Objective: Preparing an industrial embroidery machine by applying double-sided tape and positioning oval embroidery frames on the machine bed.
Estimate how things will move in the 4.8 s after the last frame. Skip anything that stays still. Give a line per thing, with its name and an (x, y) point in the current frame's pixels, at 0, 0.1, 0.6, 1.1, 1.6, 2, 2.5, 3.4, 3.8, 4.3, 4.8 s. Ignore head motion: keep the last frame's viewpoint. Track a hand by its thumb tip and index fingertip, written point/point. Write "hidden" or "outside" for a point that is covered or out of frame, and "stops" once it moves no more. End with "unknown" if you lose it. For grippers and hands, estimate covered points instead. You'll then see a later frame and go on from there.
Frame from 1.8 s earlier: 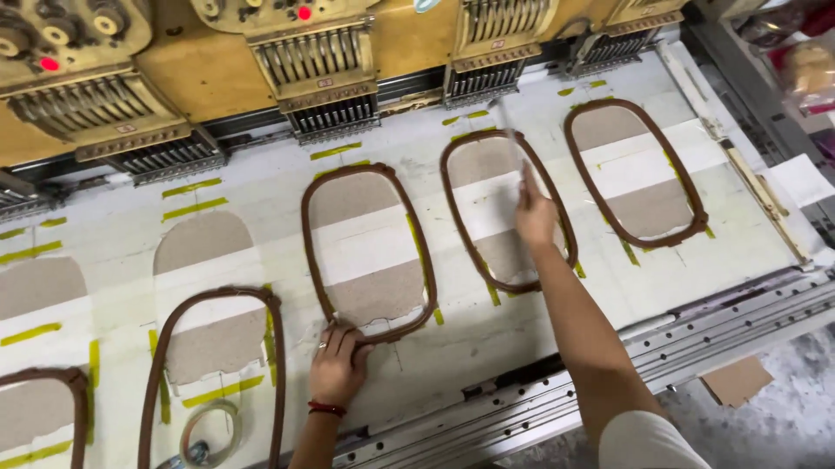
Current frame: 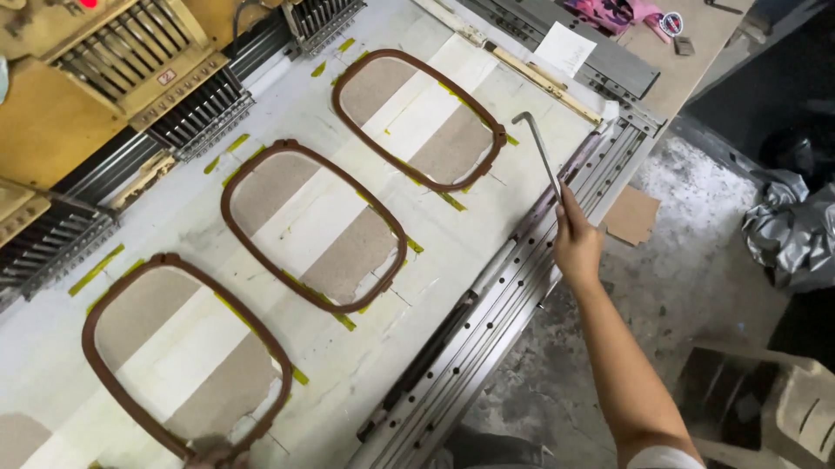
L-shaped metal hex key: (544, 158) (536, 173) (432, 294) (327, 393) (296, 417) (335, 422) (364, 328) stops
right hand: (560, 210)/(563, 187) (557, 228)/(562, 202) (481, 333)/(461, 312) (388, 442)/(374, 424) (342, 464)/(319, 455) outside/(359, 463) (334, 399)/(319, 381) (268, 436)/(248, 381) outside/(244, 433) outside outside

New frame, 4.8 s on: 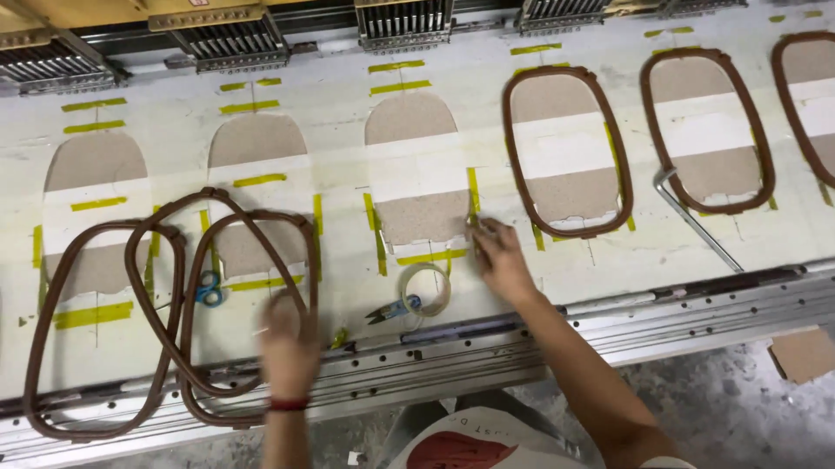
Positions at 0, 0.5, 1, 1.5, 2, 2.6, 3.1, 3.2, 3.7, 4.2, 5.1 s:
roll of double-sided tape: (424, 289) (424, 291) (411, 274) (393, 278) (386, 262) (401, 257) (404, 258) (403, 258) (403, 259) (401, 256) (397, 250)
left hand: (317, 318)/(294, 298) (373, 323)/(363, 305) (410, 300)/(412, 300) (386, 305)/(390, 302) (367, 255)/(367, 250) (372, 230)/(384, 225) (372, 230)/(386, 226) (371, 231)/(386, 227) (371, 232)/(385, 227) (384, 225)/(388, 229) (380, 225)/(382, 227)
right hand: (478, 249)/(467, 223) (466, 292)/(437, 282) (461, 246)/(456, 234) (447, 239)/(445, 229) (384, 181)/(379, 176) (361, 158)/(364, 158) (364, 199)/(355, 155) (361, 178)/(354, 155) (364, 169)/(363, 158) (373, 163)/(383, 160) (388, 245)/(375, 230)

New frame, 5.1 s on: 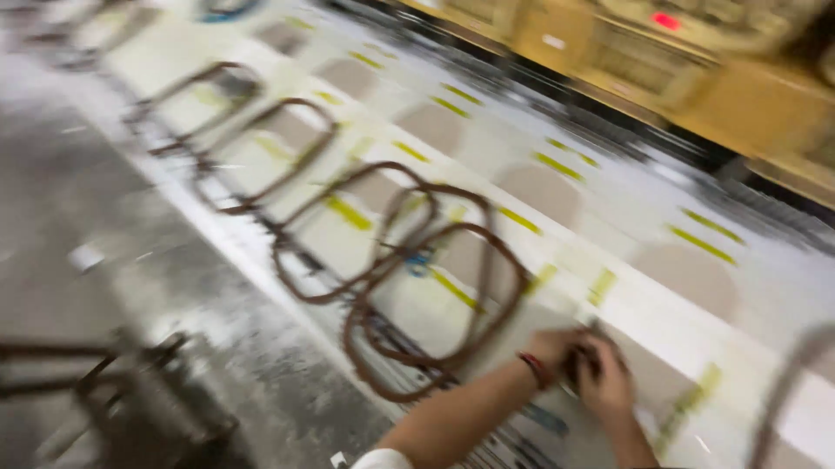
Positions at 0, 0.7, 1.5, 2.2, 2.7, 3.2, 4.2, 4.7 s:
roll of double-sided tape: (577, 365) (557, 351) (578, 438) outside outside (701, 466) (704, 461) (700, 459)
curled white tape backing strip: hidden hidden hidden hidden hidden hidden (703, 381) (645, 451)
left hand: (591, 336)/(588, 338) (563, 319)/(574, 327) outside outside/(724, 429) (692, 424)/(709, 426) (686, 419)/(702, 422) (686, 414)/(706, 418) (686, 422)/(703, 424)
right hand: (585, 358)/(584, 336) (632, 331)/(594, 308) (635, 390)/(632, 361) outside (732, 343)/(732, 340) (728, 351)/(737, 331) (741, 349)/(734, 337) (759, 442)/(741, 411)

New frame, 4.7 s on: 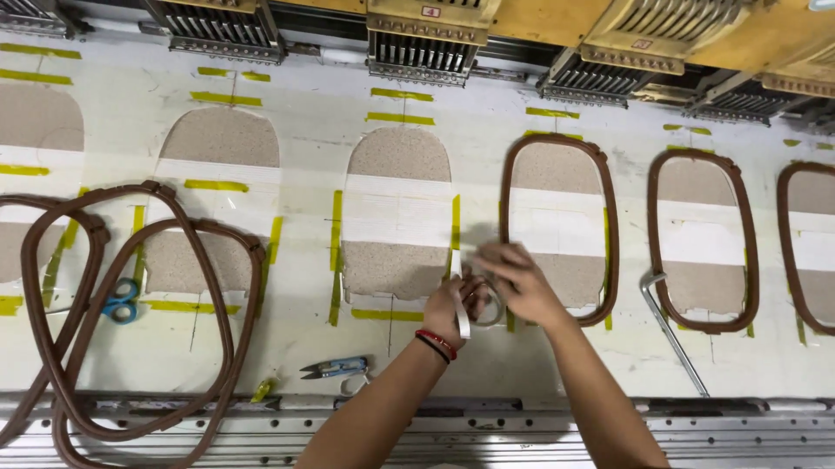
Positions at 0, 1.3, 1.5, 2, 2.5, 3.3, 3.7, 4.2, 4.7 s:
roll of double-sided tape: (481, 300) (385, 308) (433, 365) (430, 366) (438, 365) stops
brown oval embroidery hoop: (127, 309) (127, 309) (127, 309) (141, 304) (113, 300) (380, 274) (409, 204) (403, 207) (401, 207)
curled white tape backing strip: (459, 310) (474, 364) (477, 375) stops
left hand: (460, 279)/(473, 271) (385, 342)/(429, 297) (437, 401)/(461, 391) (95, 358)/(50, 371) (32, 376)/(10, 357) (263, 353)/(266, 317) (349, 238)/(335, 219) (345, 238)/(334, 220) (342, 240)/(332, 220)
right hand: (492, 274)/(468, 261) (443, 329)/(439, 309) (505, 357)/(507, 328) (415, 359)/(414, 359) (328, 350)/(329, 310) (451, 335)/(451, 301) (466, 224)/(481, 204) (460, 233)/(473, 209) (457, 233)/(470, 212)

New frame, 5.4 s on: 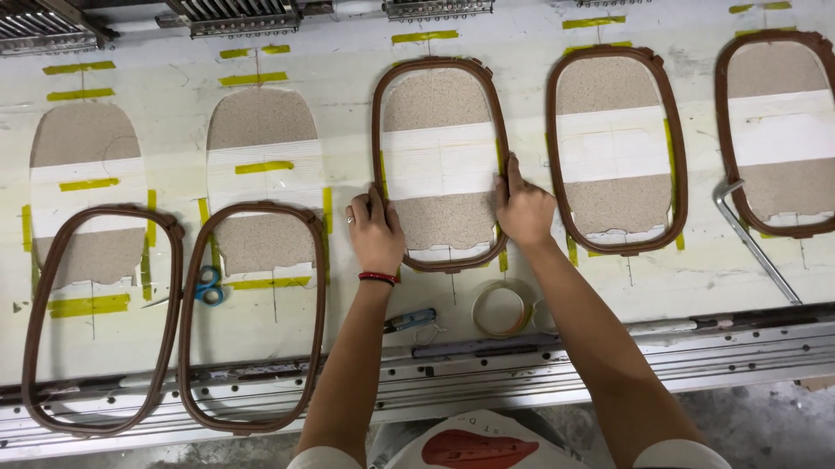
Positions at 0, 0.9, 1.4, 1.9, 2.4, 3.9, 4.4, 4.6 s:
L-shaped metal hex key: (755, 248) (755, 248) (755, 248) hidden hidden (490, 74) (565, 159) (543, 188)
left hand: (388, 204)/(374, 187) (388, 204)/(374, 188) (447, 276)/(448, 252) unknown
right hand: (498, 180)/(510, 157) (497, 179)/(508, 158) (597, 194)/(602, 182) unknown

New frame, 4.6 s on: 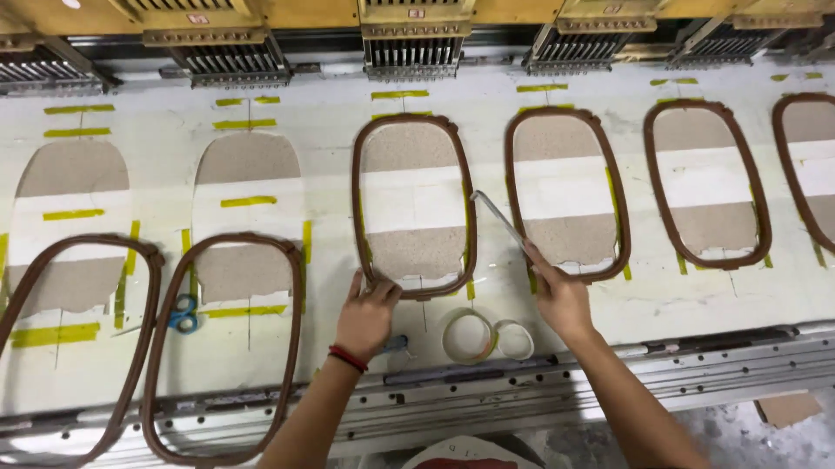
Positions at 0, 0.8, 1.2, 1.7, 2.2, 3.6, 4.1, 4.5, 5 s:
L-shaped metal hex key: (504, 223) (436, 310) (545, 281) (534, 302) stops
thin brown inner hoop ring: hidden hidden hidden hidden (489, 202) (557, 248) stops
brown oval embroidery hoop: (223, 349) (223, 349) (223, 349) (223, 349) (223, 349) (223, 349) (223, 349) (230, 341) (11, 317)
blue thread snips: (389, 345) (389, 345) (389, 345) (389, 345) (389, 345) (389, 345) (389, 345) (389, 345) (372, 343)
left hand: (392, 297)/(397, 291) (335, 276)/(339, 263) (397, 293)/(402, 288) (400, 283)/(404, 285) (336, 275)/(336, 242) (464, 370)/(486, 333) (465, 422)/(476, 391) (171, 359)/(146, 353) outside
right hand: (542, 275)/(531, 251) (498, 339)/(478, 323) (590, 323)/(580, 304) (456, 277)/(464, 274) (524, 281)/(534, 265) (449, 427)/(438, 388) (488, 318)/(483, 329) (408, 338)/(391, 320) (379, 345)/(366, 330)

